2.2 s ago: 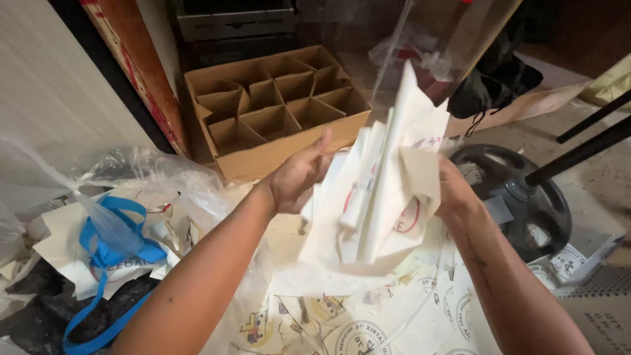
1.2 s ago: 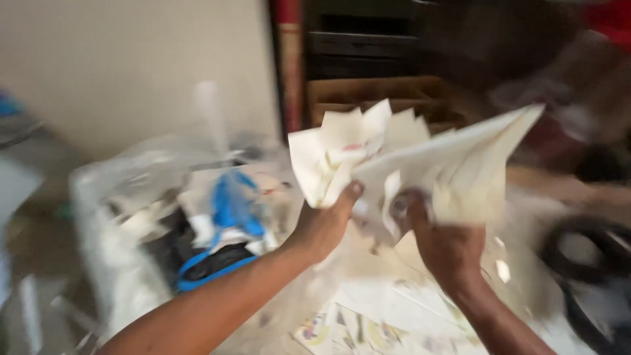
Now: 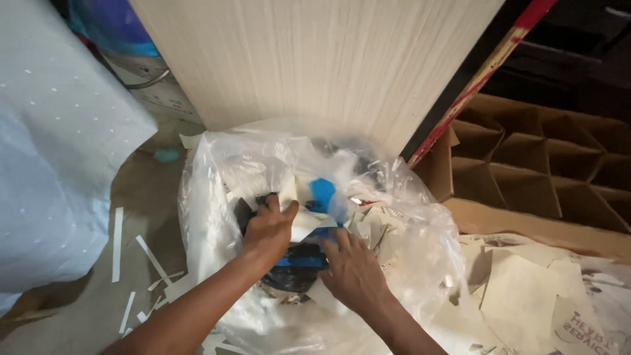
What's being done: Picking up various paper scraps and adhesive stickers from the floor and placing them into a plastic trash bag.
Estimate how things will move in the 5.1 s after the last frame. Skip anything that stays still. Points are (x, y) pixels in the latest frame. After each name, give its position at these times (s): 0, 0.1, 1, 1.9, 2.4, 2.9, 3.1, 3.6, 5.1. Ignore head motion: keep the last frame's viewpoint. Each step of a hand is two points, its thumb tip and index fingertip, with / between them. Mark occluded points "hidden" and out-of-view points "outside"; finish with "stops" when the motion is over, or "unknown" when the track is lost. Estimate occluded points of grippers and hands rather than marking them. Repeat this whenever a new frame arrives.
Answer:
crumpled bundle of white printed papers: (296, 212) (299, 211) (304, 210) (316, 220) stops
stack of Heart Service logo sheets: (527, 296) (527, 296) (527, 296) (527, 296) (527, 296) (500, 296) (497, 293) (479, 274) (614, 283)
left hand: (279, 229)/(293, 202) (291, 216)/(296, 202) (316, 244)/(311, 186) (541, 289)/(530, 287) (527, 298)/(508, 293) (527, 301)/(510, 295) (511, 304)/(493, 292) (485, 300)/(470, 283) (609, 303)/(604, 284)
right hand: (324, 273)/(320, 241) (327, 283)/(331, 256) (390, 328)/(391, 298) outside (545, 328)/(585, 337) (510, 323)/(519, 325) (499, 319)/(537, 319) (478, 305)/(492, 308) outside/(622, 345)

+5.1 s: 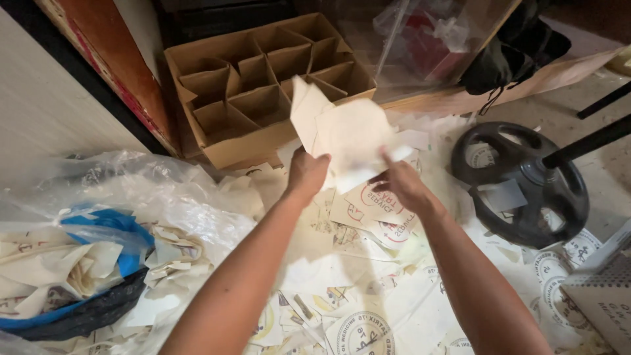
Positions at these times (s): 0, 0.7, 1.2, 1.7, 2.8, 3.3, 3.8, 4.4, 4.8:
stack of Heart Service logo sheets: (343, 133) (341, 162) (337, 160) (321, 130) (328, 121) (321, 136) (321, 136) (317, 141) (317, 132)
left hand: (328, 154)/(325, 142) (314, 170)/(307, 173) (301, 175)/(300, 170) (322, 156)/(320, 157) (335, 138)/(341, 149) (308, 145)/(299, 151) (309, 148)/(305, 146) (309, 150)/(304, 156) (314, 148)/(316, 162)
right hand: (377, 155)/(367, 171) (368, 226)/(388, 197) (402, 158)/(404, 147) (337, 183)/(336, 163) (337, 164)/(342, 151) (336, 224)/(337, 215) (324, 250)/(328, 230) (340, 221)/(345, 212) (347, 160)/(359, 148)

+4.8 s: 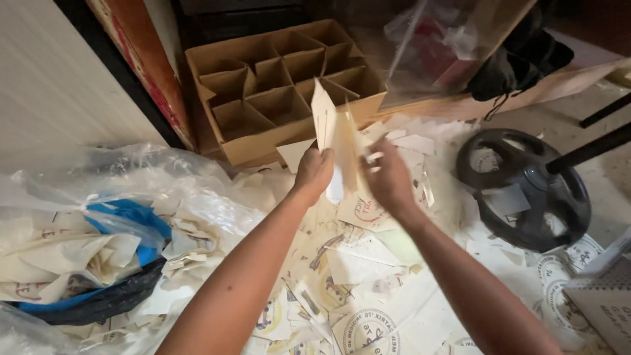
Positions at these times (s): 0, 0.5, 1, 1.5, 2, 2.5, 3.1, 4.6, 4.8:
stack of Heart Service logo sheets: (330, 133) (341, 133) (376, 127) (406, 115) (413, 107) (395, 119) (371, 113) (354, 145) (367, 143)
left hand: (328, 148)/(329, 163) (325, 143)/(323, 143) (358, 140)/(360, 134) (303, 119)/(310, 115) (350, 144)/(354, 127) (333, 126)/(375, 138) (380, 136)/(376, 124) (352, 170)/(344, 123) (363, 176)/(344, 111)
right hand: (361, 159)/(372, 148) (368, 161)/(396, 135) (379, 146)/(375, 138) (412, 124)/(405, 119) (421, 110)/(412, 100) (404, 126)/(396, 124) (370, 140)/(399, 124) (370, 160)/(366, 125) (360, 149)/(366, 124)

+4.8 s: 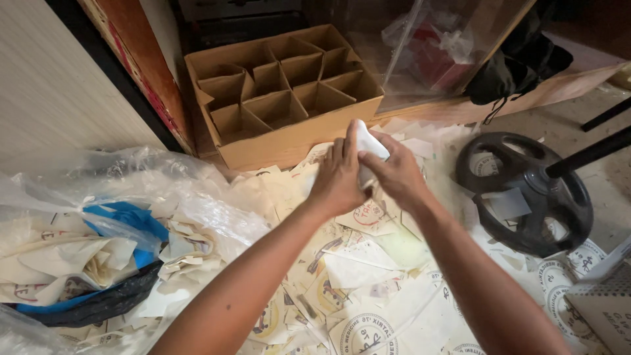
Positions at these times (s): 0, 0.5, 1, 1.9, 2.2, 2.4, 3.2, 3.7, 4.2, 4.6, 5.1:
stack of Heart Service logo sheets: (367, 148) (390, 150) (358, 136) (268, 163) (121, 253) (33, 307) (128, 269) (117, 263) (112, 255) (107, 254) hidden
clear plastic trash bag: (118, 251) (118, 251) (118, 251) (118, 251) (118, 251) (118, 251) (118, 251) (118, 251) (22, 312) outside (26, 320)
left hand: (363, 181)/(344, 117) (319, 153)/(322, 149) (354, 139)/(344, 130) (264, 153)/(255, 126) (113, 268)/(91, 228) (14, 326)/(1, 290) (141, 267)/(128, 251) (126, 268)/(115, 250) (132, 283)/(135, 254) (138, 265)/(141, 239) (168, 215)/(145, 222)
right hand: (360, 154)/(366, 129) (390, 153)/(397, 134) (363, 147)/(369, 129) (278, 167)/(288, 148) (141, 236)/(155, 222) (65, 290)/(73, 277) (140, 278)/(125, 251) (198, 232)/(164, 213) (169, 164)/(174, 159) (174, 135)/(178, 126) (217, 191)/(225, 163)

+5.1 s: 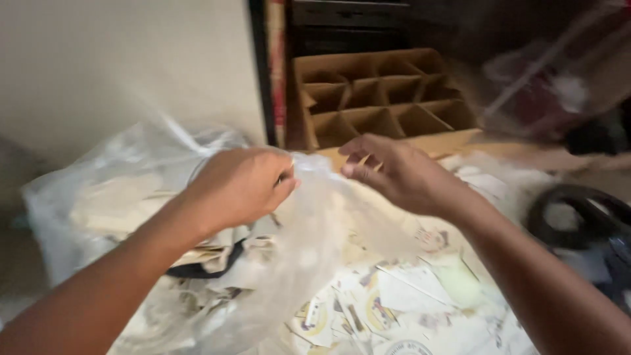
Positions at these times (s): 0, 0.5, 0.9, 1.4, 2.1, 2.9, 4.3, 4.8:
loose bunch of white logo sheets: (427, 198) (427, 198) (427, 198) (432, 206) (415, 194) (409, 201) (490, 210) (467, 200)
clear plastic trash bag: (187, 242) (205, 221) stops
left hand: (297, 187)/(275, 188) (468, 209)/(451, 197) (445, 235)/(431, 227) (420, 230)/(404, 221) (426, 188)/(419, 198) (414, 226)/(402, 220) (411, 190)/(398, 199) (484, 200)/(478, 197)
right hand: (345, 176)/(349, 154) (494, 188)/(493, 185) (462, 217)/(485, 207) (453, 221)/(465, 214) (437, 208)/(438, 200) (423, 213)/(451, 208) (526, 213)/(516, 205) (499, 200)/(500, 185)

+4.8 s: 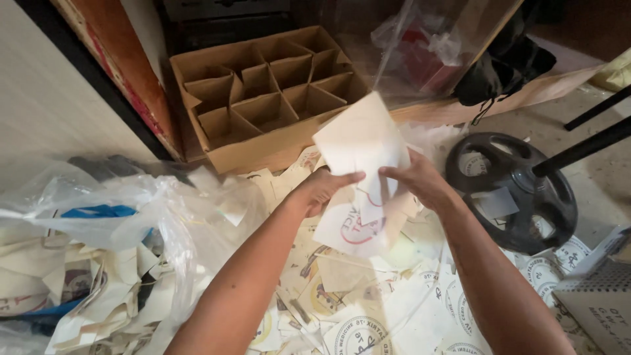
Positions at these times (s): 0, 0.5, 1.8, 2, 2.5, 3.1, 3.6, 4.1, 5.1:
loose bunch of white logo sheets: (363, 173) (371, 146) (330, 156) (327, 156) (327, 163) (323, 159) (330, 124) (332, 137) (332, 247)
sheet with yellow 50 logo: (311, 161) (311, 161) (311, 161) (311, 161) (365, 154) (401, 128) (366, 155) (346, 174) (342, 261)
left hand: (361, 173)/(365, 168) (352, 178)/(345, 160) (313, 160)/(304, 153) (310, 163)/(300, 156) (313, 166)/(303, 163) (309, 160)/(305, 155) (328, 157)/(335, 156) (331, 165)/(333, 158) (325, 250)/(324, 244)
right hand: (381, 168)/(382, 152) (374, 164)/(374, 150) (397, 164)/(396, 161) (386, 180)/(386, 175) (347, 200)/(363, 179) (415, 149)/(418, 142) (380, 154)/(387, 144) (367, 173)/(369, 160) (353, 309)/(354, 306)

